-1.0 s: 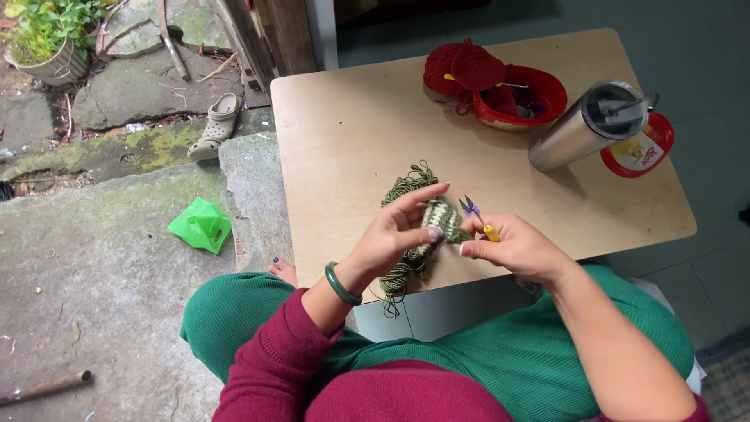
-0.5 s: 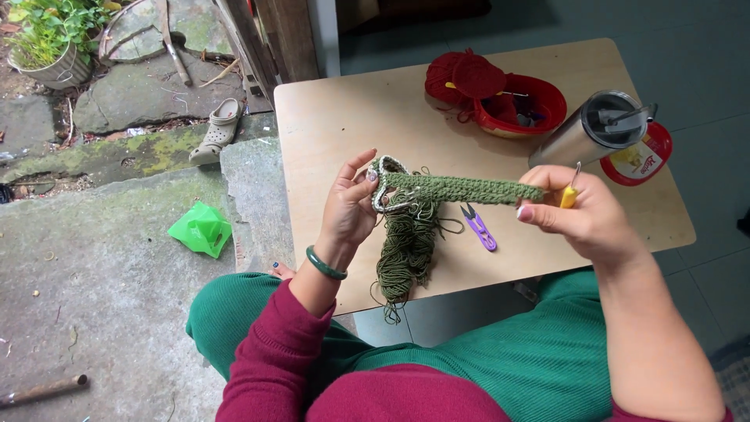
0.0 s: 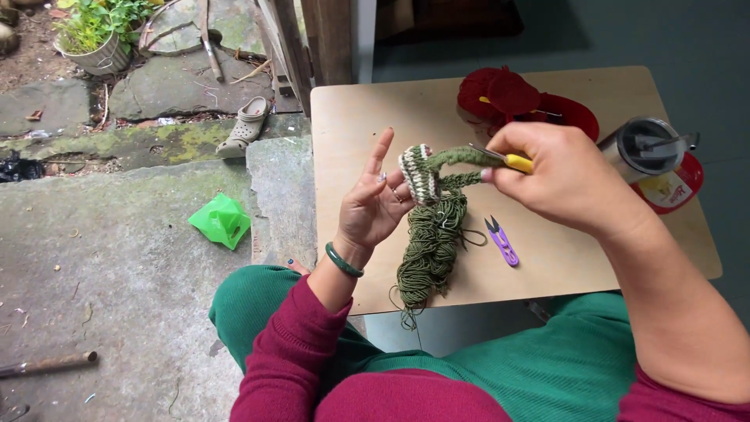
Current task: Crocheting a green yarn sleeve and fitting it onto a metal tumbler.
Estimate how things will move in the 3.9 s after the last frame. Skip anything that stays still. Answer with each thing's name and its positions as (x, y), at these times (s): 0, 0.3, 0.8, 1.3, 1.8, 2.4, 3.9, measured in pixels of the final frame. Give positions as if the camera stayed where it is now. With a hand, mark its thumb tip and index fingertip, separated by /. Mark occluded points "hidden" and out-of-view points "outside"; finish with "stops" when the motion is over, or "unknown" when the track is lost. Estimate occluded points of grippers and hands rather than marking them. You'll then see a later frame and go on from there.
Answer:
green and white crocheted sleeve with strap: (431, 171) (423, 171) (425, 153) (488, 132) (535, 173) (520, 164) (632, 141)
yellow-handled crochet hook: (513, 162) (494, 97) (521, 66) (592, 97) (691, 310) (675, 156) (574, 257)
metal tumbler with lid: (633, 155) (633, 155) (633, 155) (633, 155) (633, 155) (633, 155) (583, 212)
left hand: (387, 181)/(391, 133) (389, 174)/(393, 136) (367, 154)/(385, 138) (423, 163)/(438, 161) (502, 170)/(511, 169) (525, 167)/(512, 169) (569, 186)/(646, 152)
right hand: (488, 172)/(490, 168) (485, 101)/(456, 88) (462, 102)/(461, 91) (575, 114)/(568, 118) (642, 285)/(618, 269) (607, 153)/(732, 104) (620, 232)/(583, 220)

